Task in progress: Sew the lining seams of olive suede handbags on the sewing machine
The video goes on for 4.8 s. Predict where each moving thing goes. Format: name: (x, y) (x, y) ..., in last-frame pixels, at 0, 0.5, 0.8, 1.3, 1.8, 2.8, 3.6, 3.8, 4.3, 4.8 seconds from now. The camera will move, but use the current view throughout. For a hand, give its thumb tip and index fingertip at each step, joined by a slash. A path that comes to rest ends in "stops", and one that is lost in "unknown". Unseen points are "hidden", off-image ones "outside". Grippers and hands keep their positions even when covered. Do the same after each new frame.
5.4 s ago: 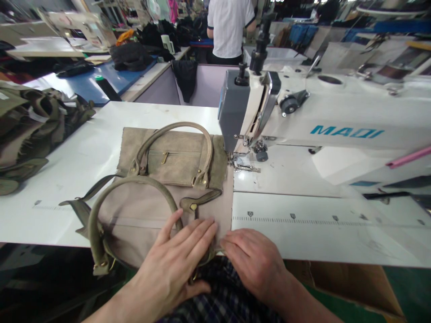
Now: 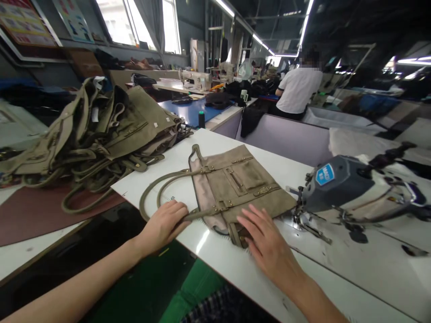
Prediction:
olive suede handbag: (237, 188) (210, 200) (170, 177) (206, 218) (201, 217) (204, 214) (205, 214) (204, 216) (224, 214) (241, 213)
right hand: (257, 240)/(239, 222) (250, 192)/(237, 189) (261, 180)/(252, 182) (264, 223)/(262, 209) (263, 225)/(265, 219) (264, 265)/(252, 262) (257, 303)/(244, 268) (256, 293)/(241, 272) (291, 280)/(268, 264) (310, 292)/(286, 275)

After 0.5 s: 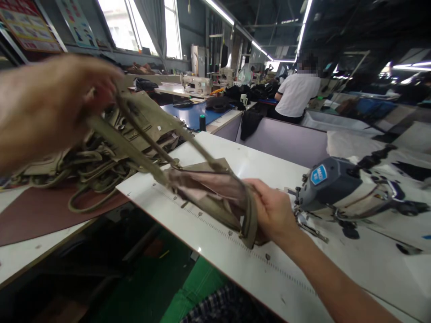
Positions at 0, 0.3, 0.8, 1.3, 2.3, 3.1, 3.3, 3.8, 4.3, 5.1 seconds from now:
olive suede handbag: (212, 197) (174, 177) (207, 216) (203, 215) (205, 212) (206, 213) (205, 214) (224, 212) (240, 211) (240, 212)
right hand: (248, 190)/(236, 187) (259, 180)/(250, 182) (263, 222)/(260, 208) (261, 223)/(263, 217) (262, 259)/(252, 256) (256, 295)/(244, 263) (255, 285)/(241, 266) (287, 273)/(266, 258) (306, 284)/(283, 269) (305, 276)/(283, 263)

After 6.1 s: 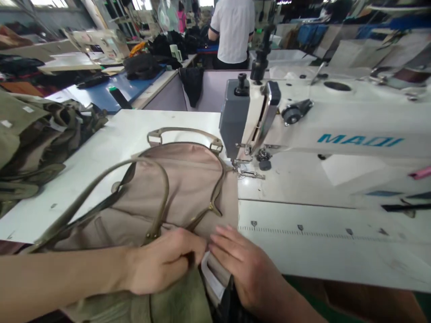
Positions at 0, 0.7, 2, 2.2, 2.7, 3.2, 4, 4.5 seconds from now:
olive suede handbag: (155, 229) (145, 238) (159, 211) (164, 200) (172, 174) (144, 186) (148, 214) (154, 202)
left hand: (206, 270)/(204, 280) (205, 246)/(198, 253) (213, 210)/(224, 203) (212, 205)/(224, 199) (200, 166)/(219, 175) (210, 236)/(201, 239) (217, 185)/(226, 174) unknown
right hand: (231, 263)/(207, 247) (232, 255)/(215, 246) (239, 241)/(224, 232) (237, 230)/(222, 223) (241, 199)/(220, 190) (239, 197)/(222, 187) (243, 205)/(236, 188) (236, 205)/(226, 184)

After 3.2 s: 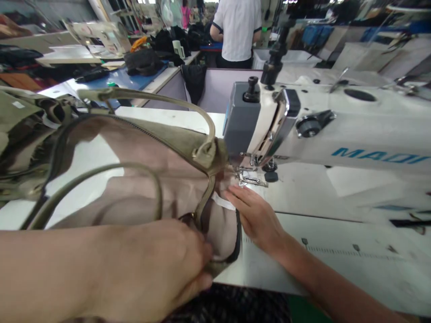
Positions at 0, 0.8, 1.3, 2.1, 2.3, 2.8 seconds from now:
olive suede handbag: (138, 196) (143, 225) (150, 211) (145, 215) (149, 213) (149, 201)
left hand: (210, 256)/(199, 258) (218, 193)/(228, 182) unknown
right hand: (241, 207)/(224, 196) (245, 216)/(238, 197) (238, 215)/(228, 192) (239, 211)/(223, 207) (241, 214)/(224, 208) (240, 202)/(227, 193)

